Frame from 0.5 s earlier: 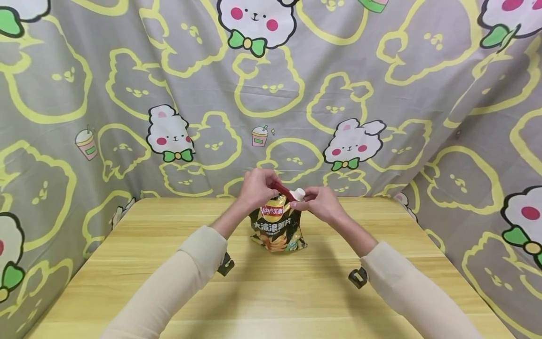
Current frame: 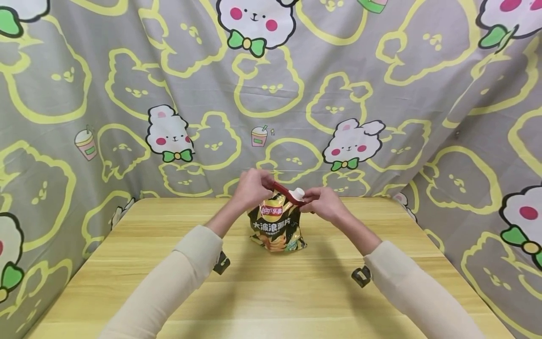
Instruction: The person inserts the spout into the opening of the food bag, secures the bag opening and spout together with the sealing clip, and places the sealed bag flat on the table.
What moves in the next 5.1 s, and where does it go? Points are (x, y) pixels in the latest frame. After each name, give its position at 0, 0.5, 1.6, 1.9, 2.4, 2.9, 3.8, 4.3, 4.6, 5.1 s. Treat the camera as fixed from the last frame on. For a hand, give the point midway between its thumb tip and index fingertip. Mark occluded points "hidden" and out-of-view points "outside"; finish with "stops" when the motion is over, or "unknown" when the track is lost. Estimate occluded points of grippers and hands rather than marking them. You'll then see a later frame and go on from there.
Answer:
black and yellow chip bag: (276, 223) (277, 219) (279, 210) (279, 212) (278, 212) (277, 211) (281, 227) (284, 241) (285, 246) (285, 248)
red sealing clip with white spout: (293, 197) (295, 193) (300, 185) (300, 185) (300, 185) (298, 184) (298, 199) (299, 216) (300, 220) (299, 223)
left hand: (273, 192) (258, 189) (259, 220) (261, 223) (260, 223) (260, 223) (260, 232) (263, 243) (264, 246) (264, 248)
right hand: (302, 205) (306, 211) (302, 221) (301, 224) (301, 225) (302, 223) (304, 232) (307, 245) (309, 251) (310, 253)

